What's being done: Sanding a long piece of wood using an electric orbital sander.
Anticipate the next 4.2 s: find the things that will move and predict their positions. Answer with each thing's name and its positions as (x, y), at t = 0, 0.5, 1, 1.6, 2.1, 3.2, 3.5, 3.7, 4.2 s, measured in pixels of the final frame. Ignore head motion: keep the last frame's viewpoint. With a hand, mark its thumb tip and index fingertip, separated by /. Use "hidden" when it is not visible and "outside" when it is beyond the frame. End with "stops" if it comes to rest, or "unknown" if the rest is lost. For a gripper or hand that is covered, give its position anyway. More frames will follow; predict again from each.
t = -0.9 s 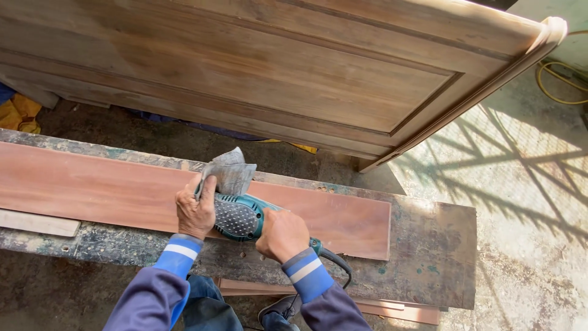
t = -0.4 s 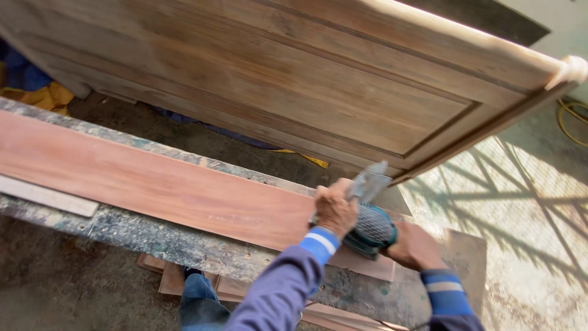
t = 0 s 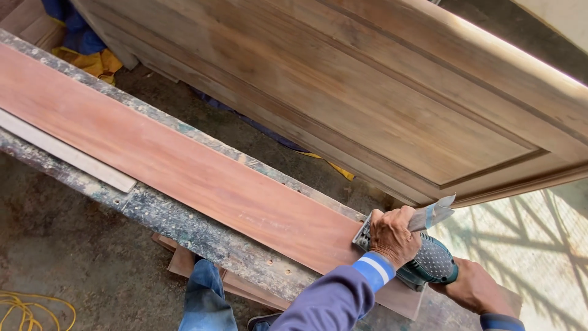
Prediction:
teal electric orbital sander: (423, 260) (349, 228) (240, 185) (177, 170) (276, 237) (247, 234) (203, 197) (180, 179) (152, 160)
folded gray sandpaper sheets: (430, 215) (345, 180) (230, 138) (169, 125) (262, 190) (236, 203) (197, 160) (166, 139) (149, 122)
left hand: (414, 220)/(412, 217) (328, 186)/(328, 189) (215, 144)/(215, 146) (153, 128)/(158, 130) (248, 195)/(247, 195) (223, 198)/(230, 195) (186, 159)/(187, 158) (157, 141)/(154, 140) (138, 123)/(138, 121)
right hand: (432, 284)/(442, 273) (364, 248)/(375, 235) (256, 206)/(269, 191) (192, 192)/(204, 177) (291, 255)/(299, 227) (261, 255)/(278, 246) (213, 222)/(234, 214) (195, 202)/(217, 196) (164, 181)/(183, 178)

